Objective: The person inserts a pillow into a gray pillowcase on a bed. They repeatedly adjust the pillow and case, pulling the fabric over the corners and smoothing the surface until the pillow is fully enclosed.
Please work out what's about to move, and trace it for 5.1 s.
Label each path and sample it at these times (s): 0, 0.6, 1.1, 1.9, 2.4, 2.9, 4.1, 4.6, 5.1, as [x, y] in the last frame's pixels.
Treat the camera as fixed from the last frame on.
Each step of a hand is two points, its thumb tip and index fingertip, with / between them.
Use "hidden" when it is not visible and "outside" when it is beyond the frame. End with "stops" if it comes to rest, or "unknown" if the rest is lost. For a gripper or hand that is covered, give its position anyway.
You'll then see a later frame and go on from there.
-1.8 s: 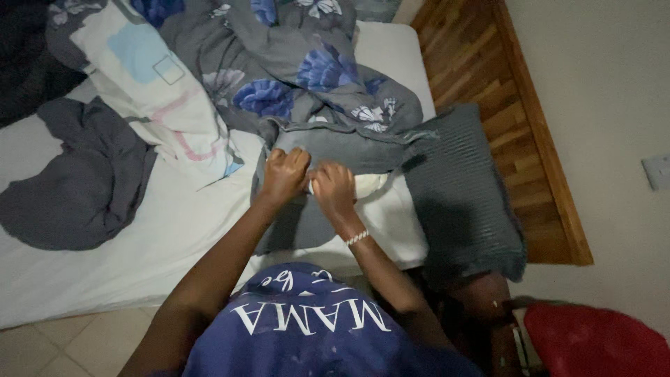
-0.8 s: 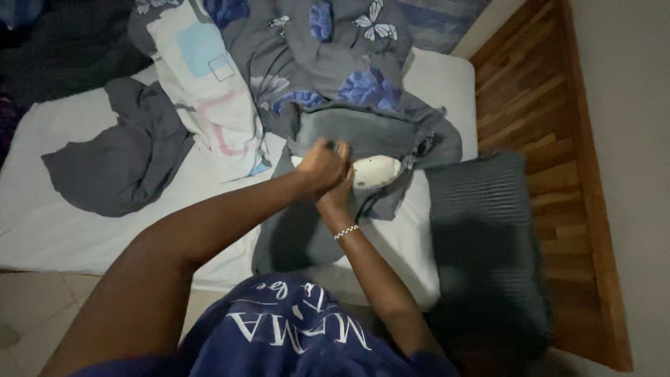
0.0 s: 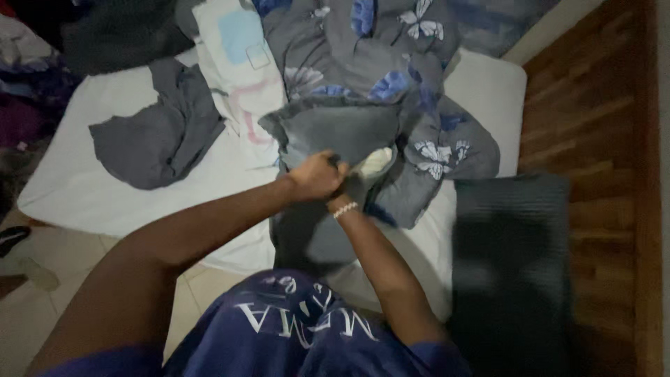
gray ribbed pillowcase: [327, 173] [301, 184] [308, 179] [298, 197] [290, 200] [285, 199] [290, 197] [282, 202] [277, 204]
cream white pillow: [373, 163] [333, 175] [317, 192] hidden hidden hidden hidden hidden hidden
left hand: [339, 172]/[335, 162] [294, 187]/[297, 177] [284, 192]/[286, 178] [251, 218]/[257, 204] [257, 217]/[262, 206] [275, 222]/[279, 213] [264, 235]/[274, 223] [261, 236]/[265, 227] [261, 231]/[269, 221]
right hand: [300, 173]/[301, 165] [298, 208]/[304, 204] [356, 161]/[358, 177] [362, 181]/[354, 183] [333, 195]/[331, 195] [333, 203]/[330, 211] [356, 184]/[356, 185] [352, 187]/[352, 187] [342, 186]/[343, 186]

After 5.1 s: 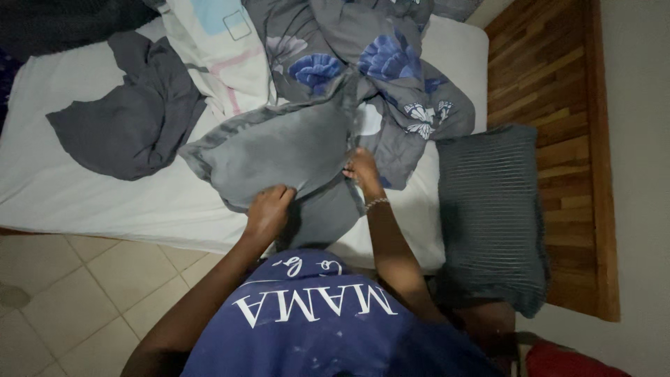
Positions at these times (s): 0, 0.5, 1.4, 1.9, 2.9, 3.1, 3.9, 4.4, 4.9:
gray ribbed pillowcase: [291, 176] [291, 165] [302, 171] [325, 165] [344, 159] [340, 158] [343, 153] [364, 168] [365, 167]
left hand: [285, 203]/[292, 192] [331, 180]/[339, 170] [312, 200]/[319, 192] [299, 197]/[304, 193] [322, 195]/[327, 192] [316, 197]/[323, 193] [312, 169]/[300, 159] [315, 179]/[316, 162] [328, 186]/[328, 182]
right hand: [350, 153]/[350, 153] [346, 169]/[349, 173] [357, 187]/[360, 195] [370, 171]/[367, 169] [329, 175]/[324, 168] [306, 169]/[303, 164] [312, 169]/[315, 162] [327, 116]/[335, 114] [361, 99]/[362, 104]

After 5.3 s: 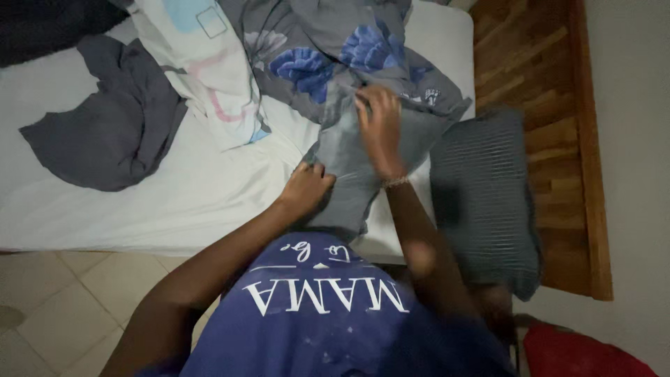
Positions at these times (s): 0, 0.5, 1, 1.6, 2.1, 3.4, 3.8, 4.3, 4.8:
gray ribbed pillowcase: [361, 155] [317, 137] [315, 143] [324, 151] [319, 149] [318, 158] [318, 157] [329, 137] [341, 146]
left hand: [323, 188]/[327, 179] [307, 173]/[308, 169] [303, 182]/[308, 180] [287, 181]/[290, 173] [284, 179]/[284, 170] [298, 190]/[295, 186] [295, 191]/[291, 185] [283, 153]/[282, 148] [286, 163]/[283, 158]
right hand: [358, 106]/[361, 98] [329, 181]/[323, 161] [325, 180]/[328, 161] [344, 186]/[346, 182] [338, 182]/[341, 178] [334, 189]/[348, 171] [351, 180]/[355, 169] [388, 145]/[386, 144] [392, 179]/[390, 175]

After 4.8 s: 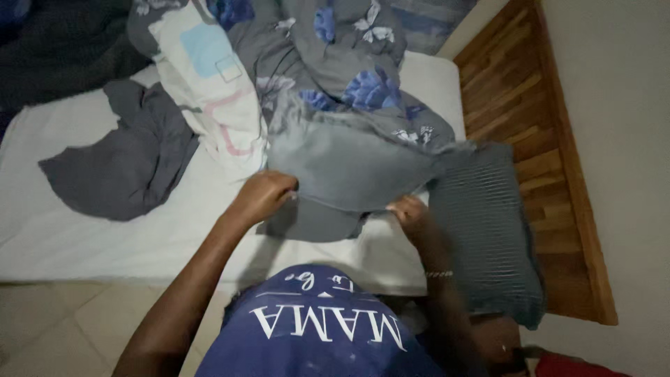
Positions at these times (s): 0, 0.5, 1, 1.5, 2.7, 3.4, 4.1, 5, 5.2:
gray ribbed pillowcase: [345, 178] [353, 186] [343, 175] [348, 183] [362, 169] [362, 182] [340, 203] [295, 179] [295, 181]
left hand: [294, 192]/[292, 187] [329, 133]/[314, 122] [275, 102]/[278, 105] [292, 109]/[288, 123] [327, 99]/[325, 113] [299, 179]/[304, 160] [336, 175]/[326, 178] [283, 155]/[271, 171] [259, 139]/[245, 159]
right hand: [393, 211]/[391, 207] [420, 220]/[421, 217] [465, 155]/[456, 160] [465, 159]/[461, 154] [366, 191]/[369, 185] [341, 191]/[345, 189] [420, 177]/[427, 184] [384, 183]/[384, 186] [397, 168]/[389, 167]

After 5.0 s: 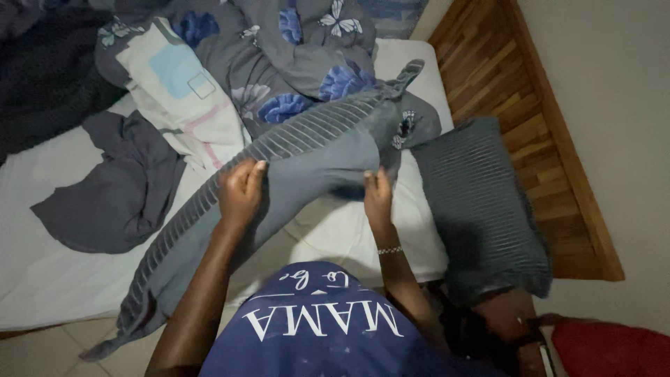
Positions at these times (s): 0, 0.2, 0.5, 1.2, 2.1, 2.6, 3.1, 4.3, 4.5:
gray ribbed pillowcase: [277, 183] [277, 185] [281, 183] [279, 184] [292, 152] [298, 149] [287, 158] [284, 154] [282, 161]
left hand: [259, 161]/[251, 179] [233, 150]/[224, 171] [229, 136]/[221, 154] [257, 140]/[248, 146] [291, 185]/[274, 147] [288, 190]/[273, 148] [293, 194]/[286, 159] [248, 143]/[233, 137] [255, 141]/[239, 145]
right hand: [368, 173]/[368, 176] [376, 156]/[369, 156] [348, 150]/[344, 158] [325, 166]/[328, 182] [318, 143]/[326, 143] [336, 148]/[342, 148] [328, 169]/[340, 165] [318, 126]/[325, 127] [318, 127]/[324, 132]

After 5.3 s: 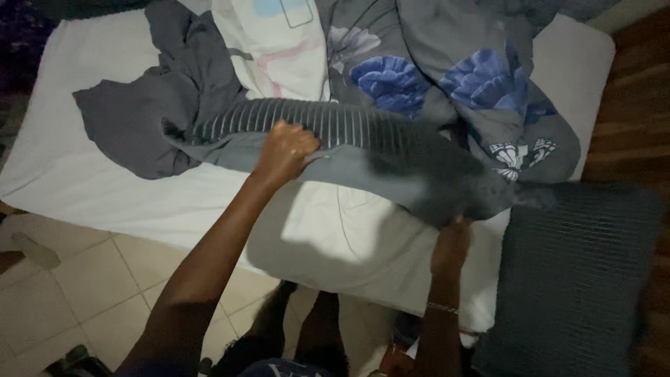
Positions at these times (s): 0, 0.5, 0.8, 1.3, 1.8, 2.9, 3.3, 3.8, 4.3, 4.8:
gray ribbed pillowcase: [351, 157] [331, 209] [332, 211] [340, 193] [344, 185] [337, 220] [320, 264] [287, 347] [280, 323] [280, 321]
left hand: [318, 153]/[310, 151] [283, 249]/[289, 247] [310, 248]/[307, 242] [346, 204]/[345, 177] [346, 191]/[350, 168] [330, 215]/[331, 191] [383, 244]/[379, 209] [336, 324]/[338, 275] [280, 237]/[287, 222] [278, 261]/[277, 220]
right hand: [458, 216]/[449, 219] [402, 275]/[397, 270] [387, 256]/[398, 250] [359, 192]/[375, 178] [362, 185]/[374, 174] [430, 220]/[431, 224] [397, 249]/[398, 260] [355, 316]/[355, 303] [293, 319]/[320, 288] [297, 313]/[327, 265]

